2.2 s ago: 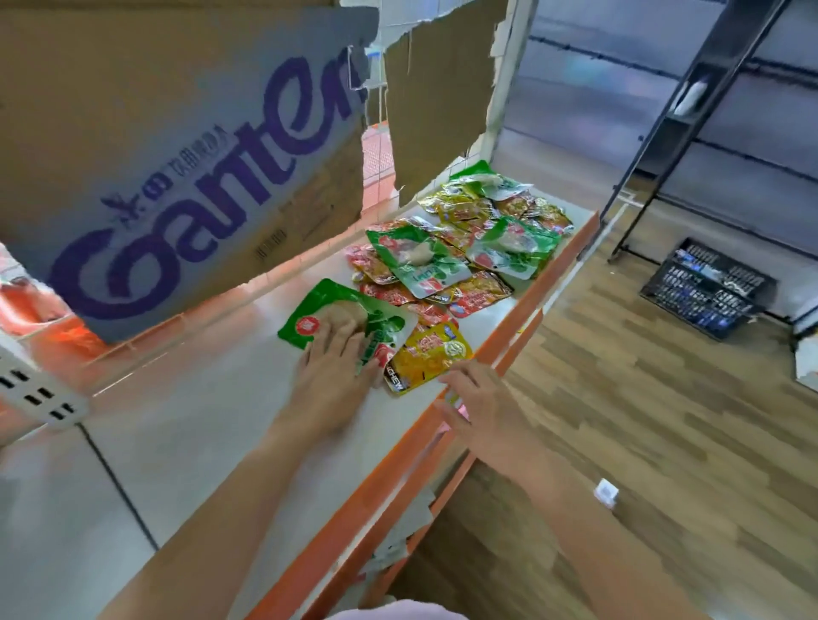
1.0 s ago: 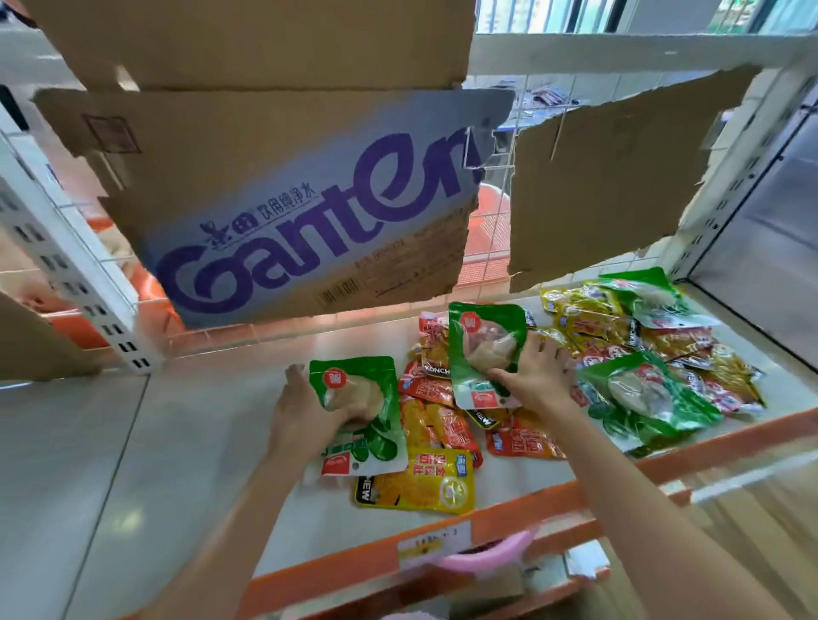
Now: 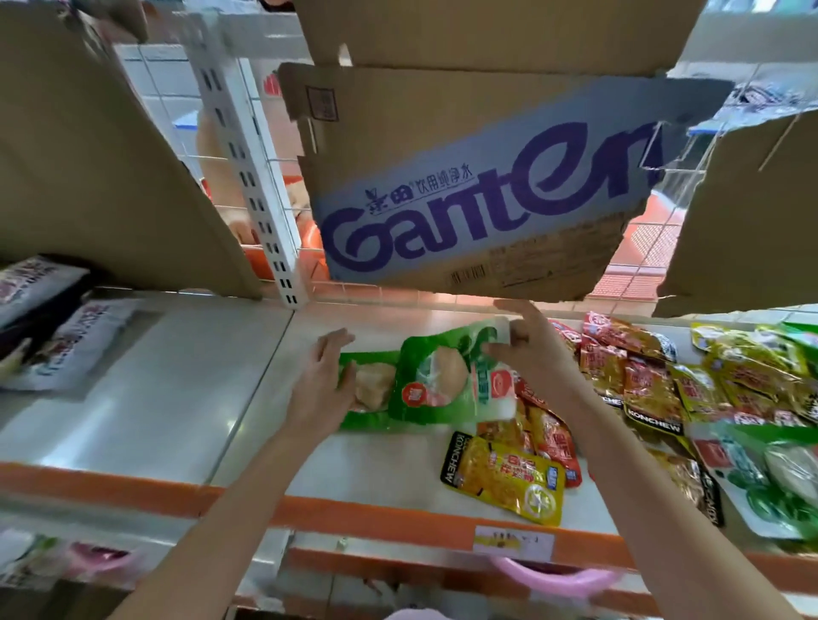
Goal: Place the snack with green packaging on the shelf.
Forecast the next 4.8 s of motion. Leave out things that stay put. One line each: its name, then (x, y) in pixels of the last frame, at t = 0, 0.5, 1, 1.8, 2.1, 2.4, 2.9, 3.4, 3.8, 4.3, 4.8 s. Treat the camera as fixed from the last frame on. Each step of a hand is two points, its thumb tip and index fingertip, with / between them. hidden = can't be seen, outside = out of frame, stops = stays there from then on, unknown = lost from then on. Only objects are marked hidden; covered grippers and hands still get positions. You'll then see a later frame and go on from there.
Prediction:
green snack pouch: (371, 390) (357, 423) (304, 427) (225, 344) (218, 346) (232, 343) stops
green snack pouch: (450, 376) (435, 371) (372, 416) (295, 358) (300, 355) (301, 347) stops
green snack pouch: (767, 476) (767, 476) (767, 476) (767, 476) (767, 476) (767, 476) (767, 476) (814, 477) (754, 420) (700, 422) (612, 430)
green snack pouch: outside outside outside outside outside outside outside outside outside (800, 356) (724, 442)
left hand: (352, 361)/(354, 333) (380, 391)/(339, 368) (335, 400)/(306, 374) (264, 370)/(265, 339) (258, 354)/(260, 332) (342, 401)/(344, 394) (639, 467)/(634, 448) outside/(768, 413) (779, 408)/(773, 408) (728, 406)/(716, 408) (633, 414)/(617, 410)
right hand: (481, 347)/(490, 305) (415, 387)/(425, 359) (363, 413)/(371, 385) (285, 357)/(305, 327) (305, 363)/(313, 334) (385, 426)/(391, 410) (714, 493)/(715, 499) outside outside outside (732, 451)/(676, 405)

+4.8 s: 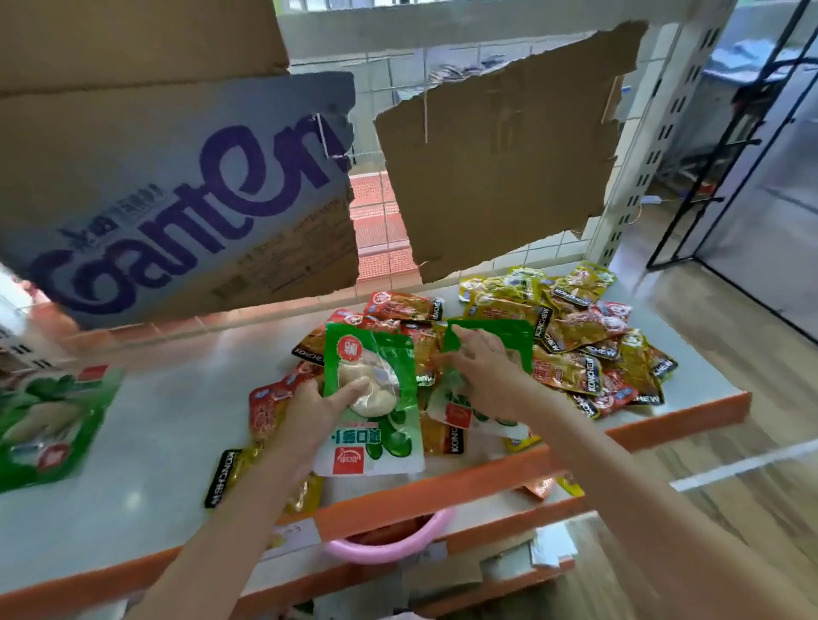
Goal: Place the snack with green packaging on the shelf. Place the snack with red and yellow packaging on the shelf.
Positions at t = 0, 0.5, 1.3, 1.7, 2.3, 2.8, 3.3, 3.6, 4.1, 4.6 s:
green snack pouch: (371, 399) (308, 411) (209, 417) (150, 435) outside outside outside stops
green snack pouch: (483, 377) (466, 408) (352, 369) (234, 420) (92, 454) (30, 492) (24, 493) stops
red Konchew snack packet: (277, 414) (277, 414) (277, 414) (277, 414) (277, 414) (277, 414) (277, 414) (272, 414) (264, 414) (235, 407)
red Konchew snack packet: (315, 427) (315, 427) (315, 427) (315, 427) (315, 427) (315, 427) (315, 427) (315, 427) (315, 427) (296, 417)
left hand: (371, 381)/(366, 381) (288, 394)/(300, 399) (160, 369)/(170, 384) (107, 370)/(164, 380) outside outside (8, 474)/(2, 457) (115, 457)/(134, 447) (275, 420)/(249, 383) (246, 420)/(230, 396)
right hand: (474, 385)/(433, 358) (434, 375)/(430, 355) (335, 334)/(332, 331) (232, 373)/(222, 373) (71, 467)/(104, 427) (3, 498)/(71, 442) (109, 465)/(116, 451) (216, 427)/(215, 426) (280, 430)/(302, 375) (291, 431)/(308, 414)

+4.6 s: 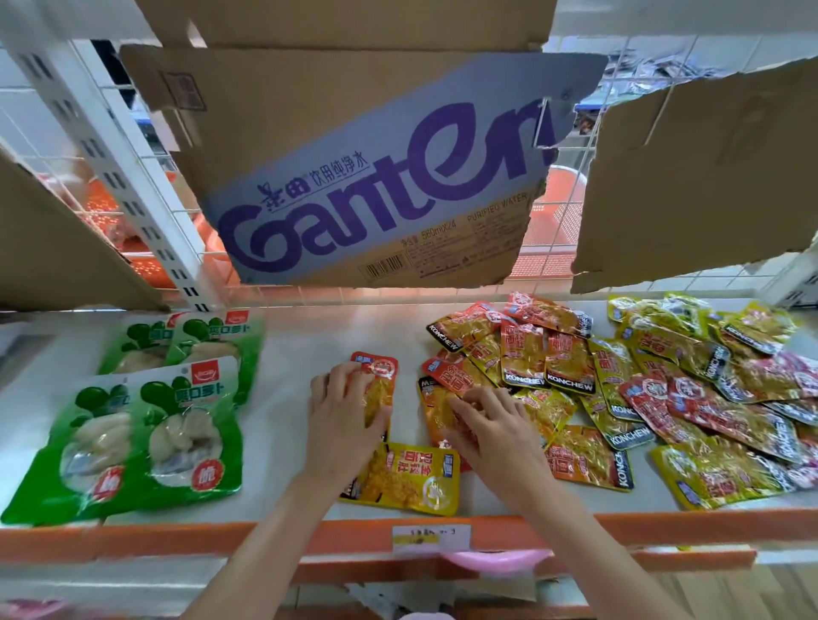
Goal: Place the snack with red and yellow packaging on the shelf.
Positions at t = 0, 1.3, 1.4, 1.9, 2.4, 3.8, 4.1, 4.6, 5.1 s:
yellow Konchew snack packet: (404, 478) (404, 478) (404, 478) (371, 458) (312, 451) stops
red Konchew snack packet: (373, 387) (327, 360) stops
red Konchew snack packet: (438, 412) (370, 353) stops
red Konchew snack packet: (456, 377) (440, 377) (441, 387) (466, 417) (411, 430) (370, 439) stops
red Konchew snack packet: (465, 325) (465, 325) (465, 325) (465, 325) (465, 325) (465, 332) (457, 369) (402, 355) (400, 344)
red Konchew snack packet: (523, 354) (523, 354) (523, 354) (523, 354) (523, 354) (526, 351) (537, 363) (458, 348) (431, 362)
yellow Konchew snack packet: (487, 355) (487, 355) (487, 355) (487, 355) (487, 355) (487, 355) (487, 355) (487, 355) (479, 340)
left hand: (389, 403)/(370, 375) (401, 418)/(392, 399) (413, 448)/(392, 416) (390, 454)/(353, 436) (324, 424)/(294, 395) (479, 346)/(457, 343) (477, 375)/(441, 333) (411, 335)/(401, 320) (416, 336)/(410, 325)
right hand: (442, 427)/(449, 410) (450, 411)/(457, 388) (447, 406)/(453, 381) (447, 412)/(479, 392) (405, 424)/(424, 395) (515, 361)/(545, 320) (532, 361)/(547, 356) (462, 352)/(472, 350) (475, 347)/(491, 322)

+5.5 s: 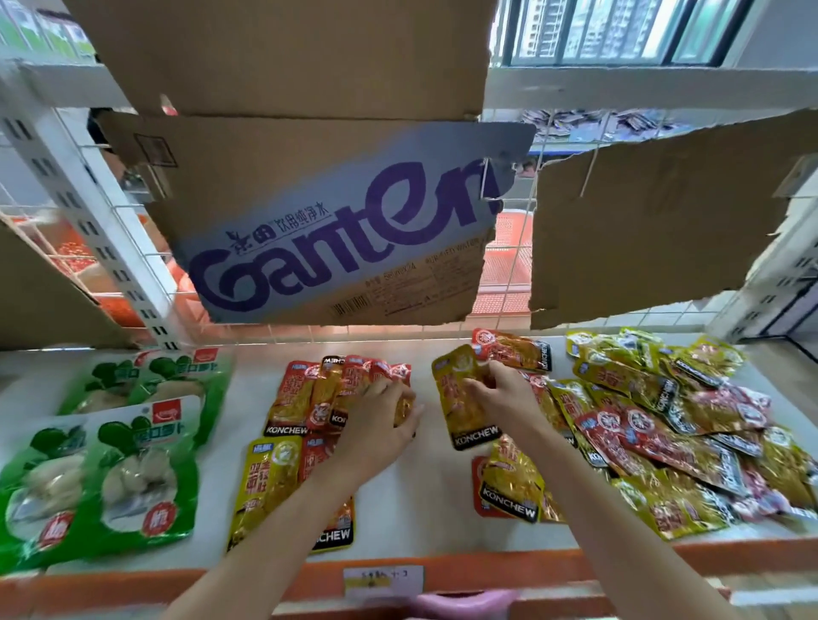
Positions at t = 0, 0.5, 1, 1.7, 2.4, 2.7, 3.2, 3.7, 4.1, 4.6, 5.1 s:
yellow Konchew snack packet: (464, 396) (409, 455) (360, 490) (356, 484) (352, 478) stops
yellow Konchew snack packet: (513, 479) (509, 473) (427, 481) (390, 513) (408, 491) stops
red Konchew snack packet: (543, 403) (543, 403) (543, 403) (543, 403) (535, 404) (494, 392) (423, 393) stops
yellow Konchew snack packet: (575, 418) (575, 418) (575, 418) (575, 418) (566, 396) (548, 394) (499, 402) (470, 400) (466, 388) stops
red Konchew snack packet: (513, 350) (513, 350) (513, 350) (513, 350) (513, 350) (513, 350) (513, 350) (513, 350) (506, 351) (519, 374) (501, 433)
red Konchew snack packet: (511, 499) (511, 499) (511, 499) (511, 499) (511, 499) (511, 499) (511, 499) (511, 499) (511, 499) (535, 490) (446, 462)
left hand: (422, 404)/(413, 392) (412, 444)/(398, 401) (367, 467)/(342, 440) (417, 449)/(418, 440) (549, 411)/(516, 375) (500, 395)/(485, 365) (432, 403)/(412, 371) (473, 385)/(463, 367) (538, 411)/(523, 388) (552, 494)/(515, 441) (445, 458)/(432, 442)
right hand: (462, 379)/(468, 382) (495, 441)/(520, 422) (421, 458)/(428, 435) (473, 447)/(479, 431) (555, 408)/(591, 383) (540, 409)/(550, 384) (476, 378)/(493, 370) (514, 376)/(514, 357) (518, 367)/(527, 349) (534, 391)/(552, 362) (520, 431)/(541, 451)

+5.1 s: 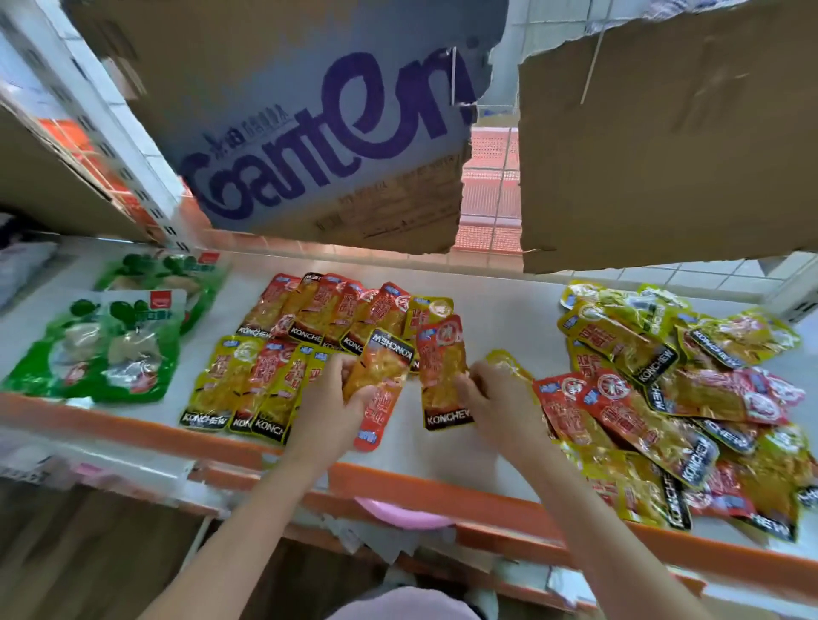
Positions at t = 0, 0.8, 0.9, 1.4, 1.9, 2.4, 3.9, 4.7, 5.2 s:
red Konchew snack packet: (444, 372) (414, 408) (414, 408) (423, 388) (414, 398) (420, 402) stops
red Konchew snack packet: (377, 387) (366, 399) (365, 402) (381, 409) (371, 385) (370, 405) stops
yellow Konchew snack packet: (511, 373) (492, 378) (488, 376) (504, 395) (504, 395) (493, 375) (471, 346) (476, 340) (476, 340)
red Konchew snack packet: (569, 412) (569, 412) (569, 412) (569, 412) (569, 412) (569, 412) (524, 347) stops
yellow Konchew snack packet: (633, 486) (633, 486) (633, 486) (633, 486) (633, 486) (633, 486) (633, 486) (633, 486) (609, 483)
red Konchew snack packet: (648, 426) (648, 426) (648, 426) (648, 426) (648, 426) (648, 426) (648, 426) (648, 426) (648, 398)
left hand: (374, 383)/(363, 366) (379, 353)/(393, 330) (379, 360)/(391, 333) (377, 363)/(366, 359) (353, 413)/(355, 365) (419, 390)/(417, 374) (468, 351)/(460, 301) (548, 411)/(546, 396) (606, 490)/(603, 430)
right hand: (459, 373)/(471, 395) (496, 406)/(506, 391) (469, 405)/(482, 396) (415, 400)/(445, 393) (419, 397)/(436, 405) (476, 386)/(491, 382) (531, 352)/(528, 326) (593, 388)/(588, 383) (645, 417)/(671, 387)

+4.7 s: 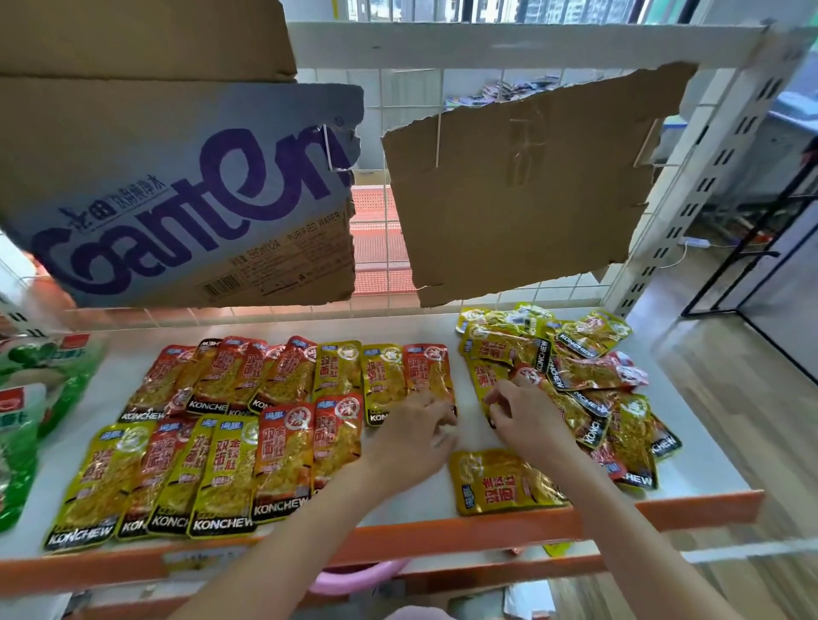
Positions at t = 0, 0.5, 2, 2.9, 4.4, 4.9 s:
yellow Konchew snack packet: (507, 482) (516, 478) (379, 425) (374, 439) stops
red Konchew snack packet: (562, 403) (534, 396) (476, 441) (433, 461) hidden (399, 419)
yellow Konchew snack packet: (488, 381) (488, 381) (488, 381) (486, 390) (460, 447) (455, 423)
yellow Konchew snack packet: (506, 348) (506, 348) (506, 348) (506, 348) (504, 448) (498, 449)
yellow Konchew snack packet: hidden hidden (550, 397) (550, 397) hidden (539, 444)
left hand: (457, 426)/(455, 414) (517, 486)/(506, 433) (360, 391)/(362, 386) (457, 394)/(457, 380) (457, 429)/(460, 408) (509, 462)/(497, 403)
right hand: (491, 397)/(487, 394) (536, 413)/(550, 383) (458, 421)/(474, 392) (482, 400)/(491, 384) (494, 455)/(514, 395) (531, 442)/(538, 417)

